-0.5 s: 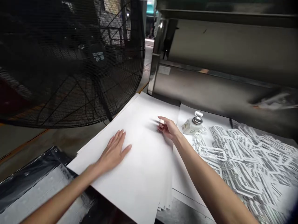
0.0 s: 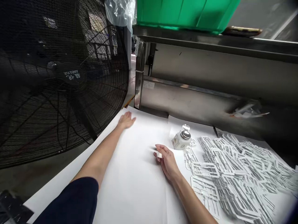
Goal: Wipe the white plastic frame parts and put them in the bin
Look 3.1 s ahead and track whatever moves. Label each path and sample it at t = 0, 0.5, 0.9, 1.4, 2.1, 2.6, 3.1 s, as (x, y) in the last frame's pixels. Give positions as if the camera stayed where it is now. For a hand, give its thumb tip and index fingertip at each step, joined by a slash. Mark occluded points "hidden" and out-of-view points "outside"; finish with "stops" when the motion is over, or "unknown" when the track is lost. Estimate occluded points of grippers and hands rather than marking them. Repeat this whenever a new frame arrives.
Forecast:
large white paper sheet: (128, 171) (118, 173) (110, 178) (118, 187) (115, 185) hidden hidden
small white wiping cloth: (159, 155) (159, 156) (162, 150) (160, 153) (158, 152) (107, 191) outside
left hand: (138, 122)/(137, 117) (122, 127)/(116, 122) (147, 180)/(143, 161) (63, 204)/(66, 189) (75, 172)/(73, 167) unknown
right hand: (156, 147)/(156, 147) (159, 147)/(157, 146) (162, 143)/(160, 144) (160, 144)/(158, 143) (157, 145)/(156, 145) (96, 189)/(100, 170) outside

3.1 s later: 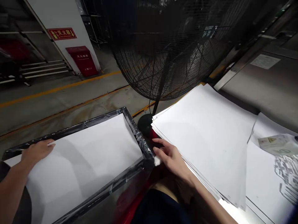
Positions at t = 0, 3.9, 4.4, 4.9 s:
small white wiping cloth: (157, 161) outside outside outside
white plastic frame part: hidden outside outside (297, 216)
right hand: (154, 148)/(153, 141) outside outside outside

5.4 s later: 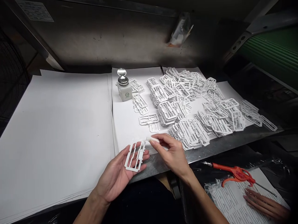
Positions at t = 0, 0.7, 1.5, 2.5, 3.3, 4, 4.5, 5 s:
small white wiping cloth: (152, 140) (149, 140) (145, 144) (154, 148) (157, 146) (145, 168) (137, 173) (144, 141)
white plastic frame part: (135, 155) (136, 161) (138, 163) (140, 160) (136, 159) (135, 156) (136, 157) (137, 161)
left hand: (132, 148)/(141, 144) (134, 153)/(142, 149) (135, 156)/(144, 150) (146, 165)/(134, 145) (137, 151)/(136, 146) (131, 148)/(134, 144) (131, 149)/(138, 144) (133, 152)/(138, 144)
right hand: (153, 141)/(150, 137) (147, 140)/(145, 140) (145, 144)/(144, 144) (152, 147)/(152, 145) (158, 146)/(156, 145) (146, 171)/(141, 169) (138, 176)/(131, 171) (144, 141)/(142, 140)

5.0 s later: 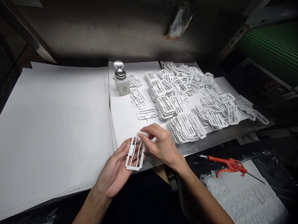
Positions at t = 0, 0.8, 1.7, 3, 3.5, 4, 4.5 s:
small white wiping cloth: (142, 134) (140, 166) (147, 132) (142, 107) (145, 137) (140, 139) (144, 153)
white plastic frame part: (136, 153) (130, 146) (128, 150) (118, 147) (126, 157) (122, 152) (116, 149)
white plastic frame part: (147, 114) (147, 114) (147, 114) hidden (128, 153) (128, 148) (123, 145)
left hand: (132, 145)/(136, 138) (128, 138)/(132, 134) (127, 138)/(138, 137) (129, 136)/(126, 129) (123, 140)/(133, 139) (122, 136)/(131, 132) (116, 134)/(126, 131)
right hand: (143, 134)/(141, 133) (140, 161)/(136, 157) (146, 131)/(145, 132) (141, 118)/(141, 114) (139, 134)/(139, 135) (140, 141)/(138, 139) (141, 153)/(139, 151)

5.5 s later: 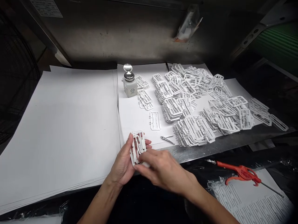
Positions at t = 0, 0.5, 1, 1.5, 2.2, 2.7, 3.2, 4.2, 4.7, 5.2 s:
small white wiping cloth: (144, 165) (154, 134) (147, 158) (158, 142) (163, 131) (162, 128) (161, 124) (154, 155) (152, 160) (151, 145)
white plastic frame part: (138, 149) (136, 155) (131, 149) (131, 148) (130, 146) (140, 129) (128, 145) (127, 150) (125, 151) (130, 145)
white plastic frame part: (139, 147) (136, 151) (134, 146) (133, 144) (132, 143) (142, 128) (130, 143) (129, 149) (127, 149) (131, 143)
white plastic frame part: (155, 121) (155, 121) (155, 121) (155, 121) (155, 121) (151, 123) (143, 134) (142, 137) (142, 140) (140, 143)
left hand: (133, 136)/(145, 138) (132, 138)/(144, 137) (127, 135)/(139, 133) (125, 134)/(138, 130) (129, 130)/(138, 129) (151, 124)/(150, 123) (142, 139)/(141, 135) (140, 143)/(138, 139) (133, 137)/(136, 135) (139, 140)/(140, 137)
right hand: (140, 163)/(144, 164) (152, 135)/(150, 134) (145, 159)/(141, 158) (153, 139)/(154, 146) (159, 129)/(160, 132) (155, 127)/(157, 127) (159, 123)/(157, 122) (152, 149)/(151, 155) (149, 148)/(149, 156) (146, 157)/(148, 161)

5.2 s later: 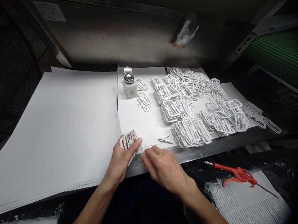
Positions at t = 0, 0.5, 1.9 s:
small white wiping cloth: (148, 145) (147, 130) (147, 148)
white plastic frame part: (128, 145) (133, 154) (123, 147)
white plastic frame part: (129, 143) (134, 152) (124, 146)
white plastic frame part: (138, 143) (135, 148) (124, 143)
left hand: (137, 140)/(138, 138) (130, 141)/(140, 139) (123, 138)/(128, 133)
right hand: (144, 157)/(145, 162) (146, 132)/(143, 127) (141, 145)/(142, 152)

